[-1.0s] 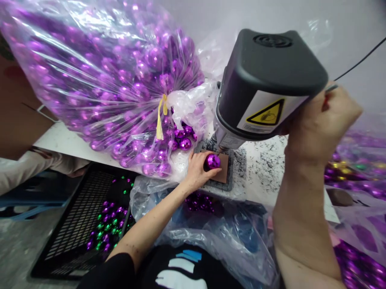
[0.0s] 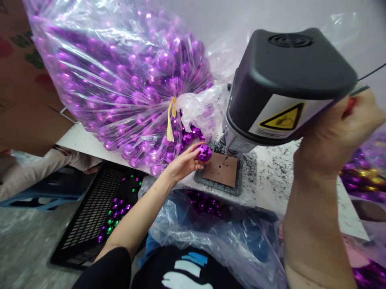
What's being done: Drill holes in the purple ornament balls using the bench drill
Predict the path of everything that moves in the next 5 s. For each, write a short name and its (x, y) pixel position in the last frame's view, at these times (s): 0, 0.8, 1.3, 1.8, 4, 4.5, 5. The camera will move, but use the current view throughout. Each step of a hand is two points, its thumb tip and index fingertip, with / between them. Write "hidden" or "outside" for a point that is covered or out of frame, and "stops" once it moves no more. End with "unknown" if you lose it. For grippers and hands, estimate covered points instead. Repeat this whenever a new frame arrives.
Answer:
drill feed lever with red grip: (350, 103) (349, 102) (351, 106) (354, 110) hidden hidden (354, 95)
purple ornament ball: (204, 153) (219, 162) (223, 163) (223, 164) (218, 211) hidden hidden
left hand: (201, 147)/(206, 144) (222, 170)/(219, 154) (224, 171)/(224, 156) (228, 169)/(223, 157) (217, 177)/(216, 159) (195, 138)/(193, 128) (212, 167)/(207, 155)
right hand: (333, 75)/(317, 110) (342, 77)/(320, 109) unknown

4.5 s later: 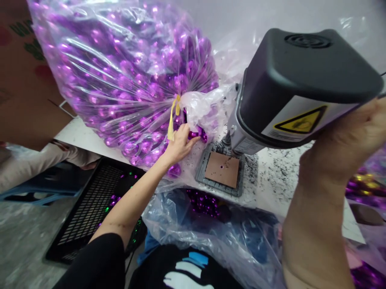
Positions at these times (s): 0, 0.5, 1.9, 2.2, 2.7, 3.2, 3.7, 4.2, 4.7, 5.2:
drill feed lever with red grip: hidden (369, 101) (367, 125) (321, 174) (298, 182) (292, 181) (347, 144) (352, 137) (359, 128) (365, 118)
large clear bag of purple balls: (130, 87) (130, 87) (130, 87) (130, 87) (130, 87) (130, 87) (130, 87) (130, 87) (131, 74) (127, 85)
purple ornament ball: hidden (207, 163) (225, 165) (225, 165) (226, 165) (225, 165) (225, 165) hidden hidden hidden
left hand: (198, 138)/(196, 128) (214, 168)/(209, 156) (229, 170)/(226, 161) (229, 171)/(226, 162) (229, 171)/(227, 161) (228, 170)/(225, 161) (229, 170)/(226, 158) (216, 213)/(204, 182) (173, 148)/(162, 139) (198, 170)/(199, 157)

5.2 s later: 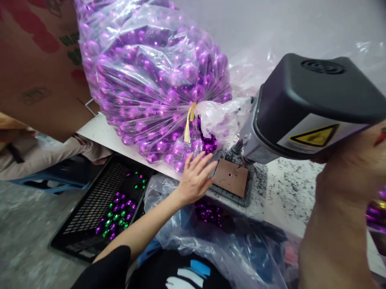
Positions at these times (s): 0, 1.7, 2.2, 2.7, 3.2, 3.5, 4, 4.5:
drill feed lever with red grip: (380, 138) (371, 127) (375, 126) (377, 127) (375, 127) (375, 127) (356, 179) (331, 194)
purple ornament ball: hidden (214, 177) (220, 190) (222, 168) (231, 171) (234, 173) stops
left hand: (207, 174)/(209, 162) (213, 173)/(215, 166) (220, 189)/(225, 182) (228, 174)/(222, 162) (231, 179)/(234, 163) (241, 181)/(236, 165) (237, 178)/(235, 168) (237, 178)/(235, 167)
right hand: (369, 106)/(341, 138) (356, 102)/(334, 127) (360, 99)/(340, 130) (355, 98)/(340, 126) (362, 101)/(338, 127) (359, 102)/(336, 129) (324, 161)/(321, 164) (306, 176)/(301, 175)

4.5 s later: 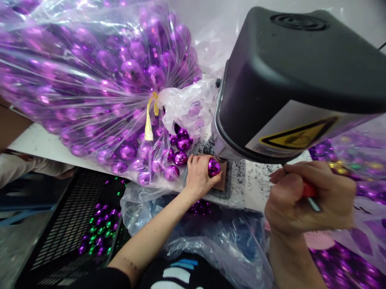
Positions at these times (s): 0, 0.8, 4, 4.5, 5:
drill feed lever with red grip: (306, 189) (281, 194) hidden (364, 104) (306, 188)
right hand: (280, 171)/(276, 169) (260, 181)/(263, 175) unknown

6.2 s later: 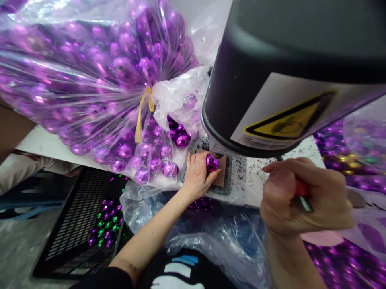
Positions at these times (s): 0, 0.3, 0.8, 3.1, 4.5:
drill feed lever with red grip: (300, 189) (307, 190) (292, 193) (374, 93) (375, 112)
purple ornament ball: hidden hidden hidden (179, 159) (212, 163)
left hand: (217, 168)/(212, 154) (217, 168)/(212, 155) (217, 169)/(212, 155) (183, 168)/(183, 147) (216, 167)/(211, 156)
right hand: (273, 166)/(263, 167) (277, 168)/(266, 167) (268, 173)/(262, 172) (384, 36)/(331, 106) (379, 79)/(316, 118)

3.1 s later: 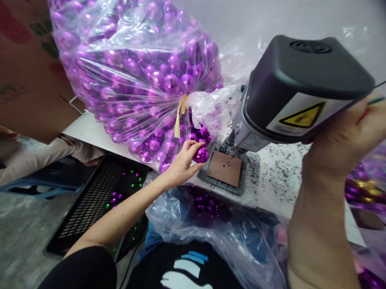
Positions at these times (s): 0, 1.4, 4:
drill feed lever with red grip: (366, 109) (367, 121) hidden
purple ornament ball: (202, 155) (228, 165) hidden
left hand: (205, 163)/(206, 145) (232, 169)/(228, 158) (175, 164)/(164, 153)
right hand: (366, 77)/(338, 117) (365, 100)/(327, 125) unknown

